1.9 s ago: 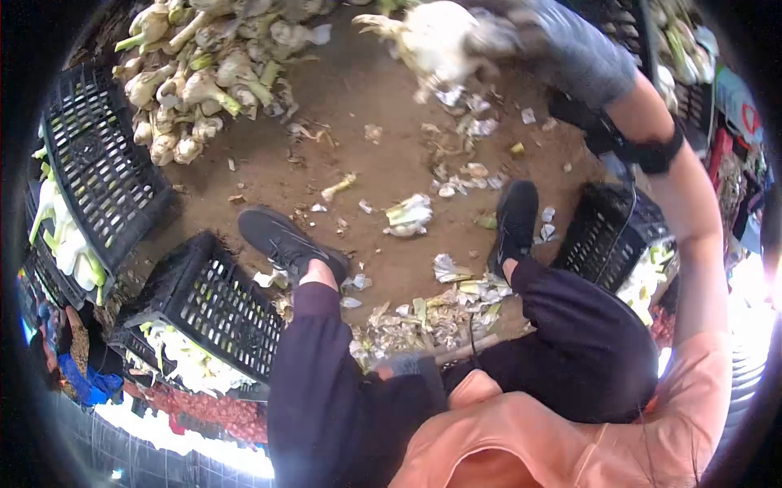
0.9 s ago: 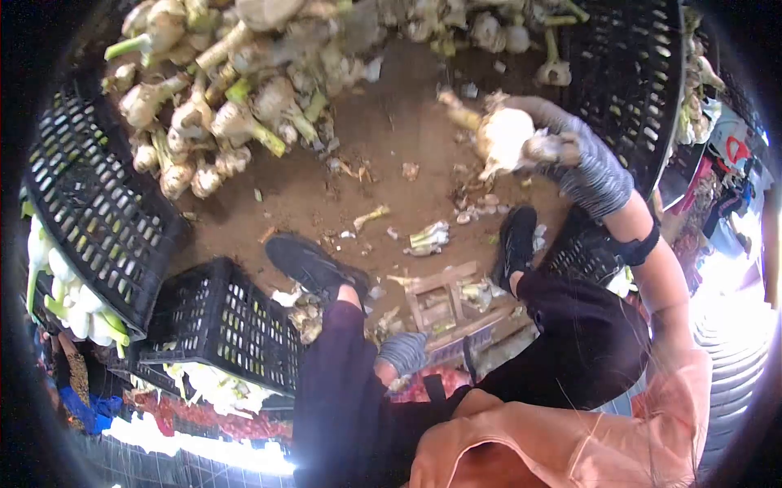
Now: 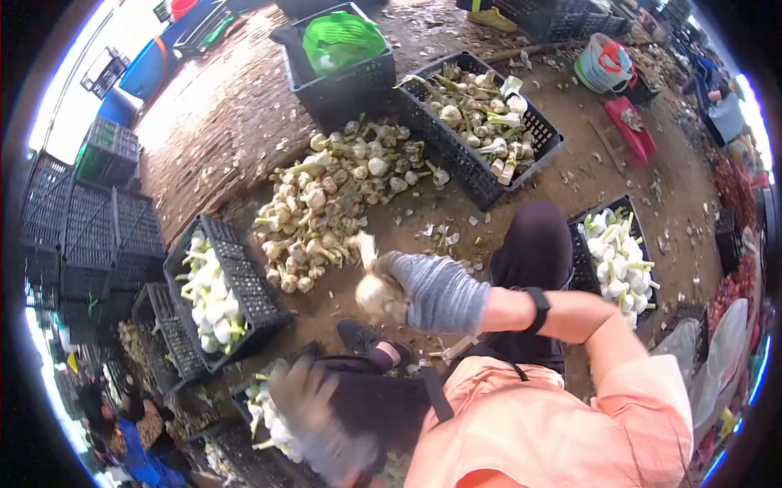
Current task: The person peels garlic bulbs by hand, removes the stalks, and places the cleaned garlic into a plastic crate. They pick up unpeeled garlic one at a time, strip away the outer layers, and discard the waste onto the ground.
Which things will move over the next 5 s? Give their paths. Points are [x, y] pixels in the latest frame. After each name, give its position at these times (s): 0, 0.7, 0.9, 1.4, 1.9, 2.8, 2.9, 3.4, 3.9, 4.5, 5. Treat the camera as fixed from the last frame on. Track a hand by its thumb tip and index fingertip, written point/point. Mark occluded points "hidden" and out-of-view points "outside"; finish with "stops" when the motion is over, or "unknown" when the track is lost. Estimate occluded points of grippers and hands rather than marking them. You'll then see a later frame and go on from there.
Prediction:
garlic bulb with ragged stalk: [378, 290] [399, 266] [395, 263] [374, 268] [354, 270] [367, 280] [361, 281] [366, 280] [385, 295] [375, 291] [369, 289]
left hand: [306, 394]/[283, 369] [422, 283]/[382, 257] [417, 278]/[380, 253] [386, 284]/[363, 258] [337, 279]/[339, 261] [341, 272]/[368, 272] [348, 277]/[349, 272] [342, 279]/[362, 267] [364, 304]/[359, 278] [355, 298]/[343, 275] [350, 296]/[339, 271]
right hand: [395, 304]/[385, 274] [418, 248]/[414, 230] [407, 248]/[404, 237] [388, 257]/[384, 246] [373, 261]/[370, 256] [385, 274]/[375, 264] [384, 271]/[376, 260] [403, 248]/[392, 247] [407, 232]/[386, 241] [392, 274]/[386, 256] [388, 275]/[383, 253]

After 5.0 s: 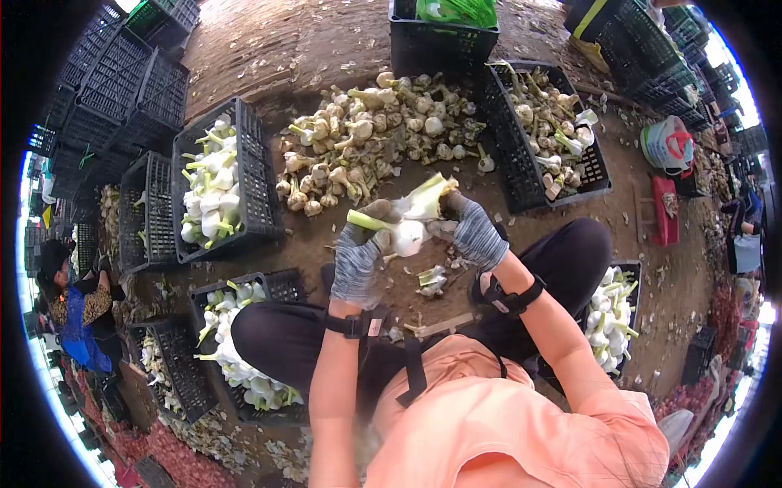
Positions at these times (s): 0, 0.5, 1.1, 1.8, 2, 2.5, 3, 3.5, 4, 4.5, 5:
garlic bulb with ragged stalk: [404, 235] [379, 216] hidden hidden hidden hidden hidden hidden hidden hidden hidden
garlic bulb with pale green stalk: hidden hidden hidden [332, 137] [337, 139] [347, 141] [359, 147] [342, 154] [353, 154] [347, 157] [367, 171]
left hand: [390, 233]/[383, 203] [354, 218]/[362, 210] [166, 208]/[175, 202] [324, 149]/[314, 147] [350, 148]/[330, 132] [337, 161]/[344, 132] [371, 168]/[350, 130] [310, 135]/[344, 142] [346, 146]/[343, 135] [317, 132]/[366, 147] [355, 162]/[354, 147]
right hand: [427, 229]/[429, 206] [452, 240]/[447, 218] [398, 189]/[400, 183] [333, 132]/[343, 125] [336, 133]/[344, 123] [382, 127]/[375, 119] [369, 131]/[370, 133] [375, 157]/[371, 144] [375, 152]/[371, 143] [398, 137]/[375, 141] [404, 119]/[389, 125]

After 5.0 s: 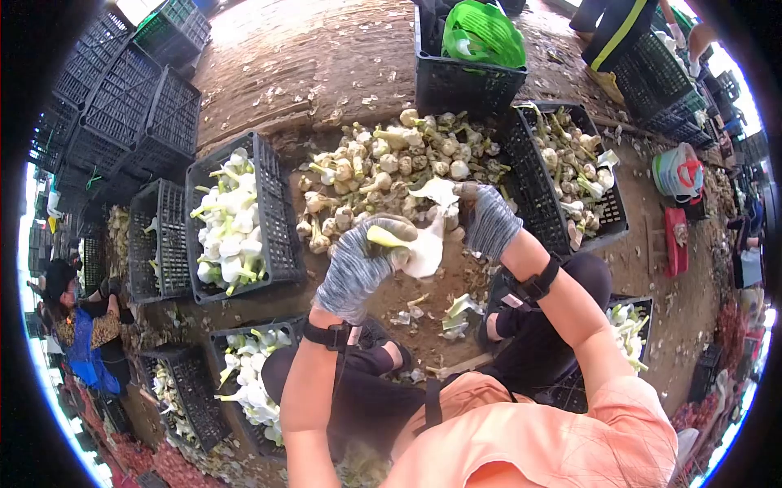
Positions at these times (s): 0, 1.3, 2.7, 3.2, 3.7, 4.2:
garlic bulb with pale green stalk: [418, 253] [382, 207] hidden hidden hidden hidden
garlic bulb with long thick stalk: hidden hidden [389, 134] [381, 137] [372, 184] [388, 205]
left hand: [414, 254]/[406, 230] [355, 205]/[363, 205] [203, 205]/[200, 198] [315, 186]/[312, 179] [391, 209]/[355, 165] [342, 194]/[362, 185]
right hand: [452, 190]/[436, 196] [436, 210]/[433, 193] [409, 167]/[415, 160] [383, 130]/[392, 130] [393, 167]/[392, 164] [416, 223]/[409, 207]

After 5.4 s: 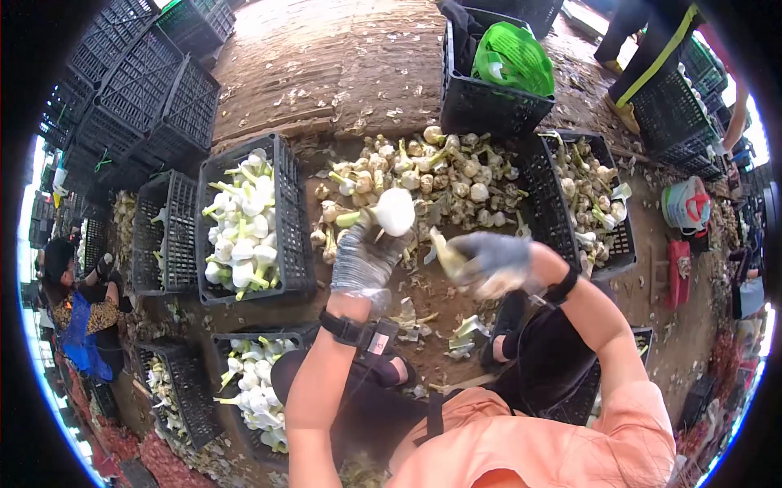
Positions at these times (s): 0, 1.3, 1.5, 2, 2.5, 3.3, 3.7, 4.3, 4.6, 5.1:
garlic bulb with long thick stalk: [393, 212] [240, 168] stops
large garlic bulb with rough skin: hidden [459, 193] [433, 209] [432, 230] [430, 227] [414, 228] [424, 235] [409, 211] [325, 190] hidden
left hand: [363, 211]/[379, 207] [363, 202]/[362, 193] [437, 232]/[414, 205] [435, 249]/[429, 213] [425, 242]/[424, 209] [422, 225]/[404, 203] [420, 228]/[407, 203] [384, 216]/[398, 206] [306, 196]/[313, 192] [235, 246]/[218, 213]
right hand: [458, 272]/[448, 263] [463, 186]/[468, 183] [449, 200]/[440, 193] [453, 211]/[447, 205] [451, 223]/[448, 207] [450, 236]/[441, 212] [481, 206]/[469, 205] [455, 298]/[431, 274] [461, 292]/[452, 266] [482, 199]/[484, 197]

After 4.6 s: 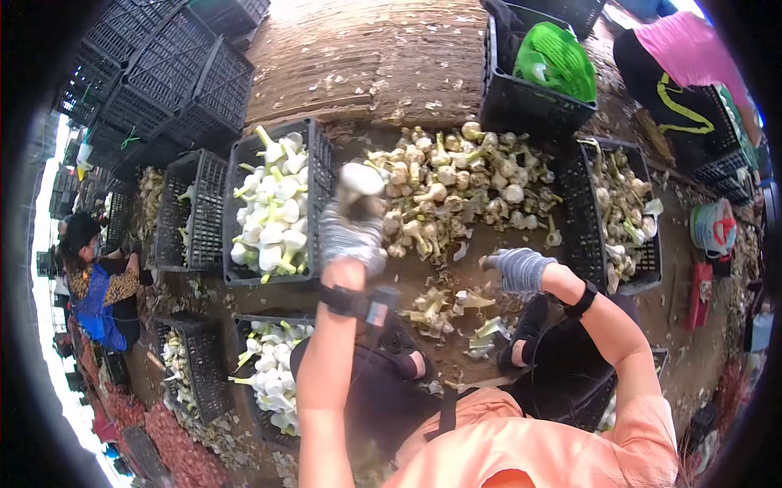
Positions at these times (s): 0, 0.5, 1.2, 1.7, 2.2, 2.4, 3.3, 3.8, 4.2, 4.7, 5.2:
round garlic bulb with green stalk: hidden hidden [497, 172] [500, 199] [488, 240] [499, 244] [465, 244] [464, 244] [477, 240] [485, 244] [475, 240]
left hand: [343, 187]/[350, 183] [270, 240]/[252, 205] [405, 298]/[401, 278] [329, 355]/[342, 332] [400, 222]/[421, 211] [517, 272]/[494, 220] [448, 226]/[470, 232] [455, 214]/[474, 217] [460, 222]/[476, 224] [461, 217]/[484, 226] [460, 217]/[478, 221]
right hand: [490, 296]/[484, 269] [517, 201]/[520, 200] [501, 166]/[505, 158] [511, 185]/[511, 186] [516, 209]/[503, 209] [525, 217]/[513, 207] [508, 256]/[503, 237] [503, 284]/[499, 274] [494, 246]/[496, 215] [506, 236]/[501, 220] [506, 248]/[502, 236]

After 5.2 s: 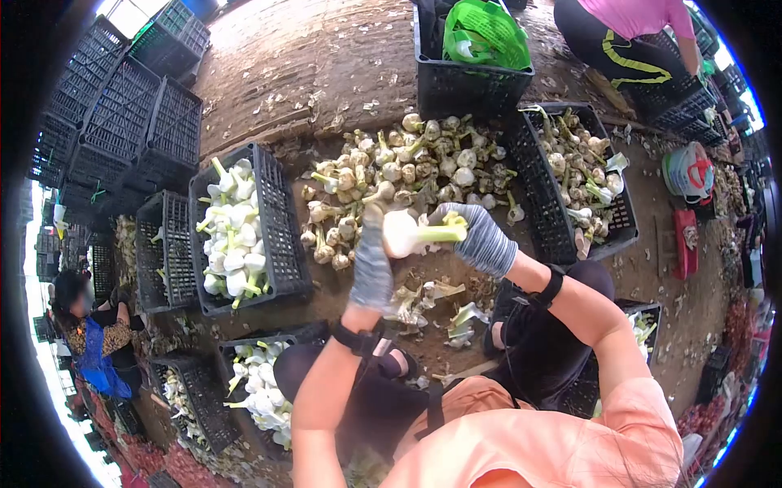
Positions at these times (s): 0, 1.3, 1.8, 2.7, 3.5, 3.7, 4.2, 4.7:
round garlic bulb with green stalk: [401, 233] [401, 236] [398, 243] [230, 213] hidden hidden hidden hidden
garlic bulb with short thick stalk: hidden hidden hidden hidden [406, 209] [383, 217] [402, 231] [383, 243]
left hand: [375, 213]/[404, 213] [388, 227]/[390, 216] [368, 230]/[377, 220] [218, 224]/[228, 216] [386, 228]/[382, 220] [391, 229]/[384, 208] [418, 256]/[398, 211] [360, 226]/[395, 236]
right hand: [435, 235]/[429, 224] [425, 231]/[422, 210] [436, 280]/[428, 278] [463, 236]/[462, 228] [406, 215]/[415, 192] [401, 230]/[406, 201] [424, 223]/[421, 207] [421, 252]/[413, 235]

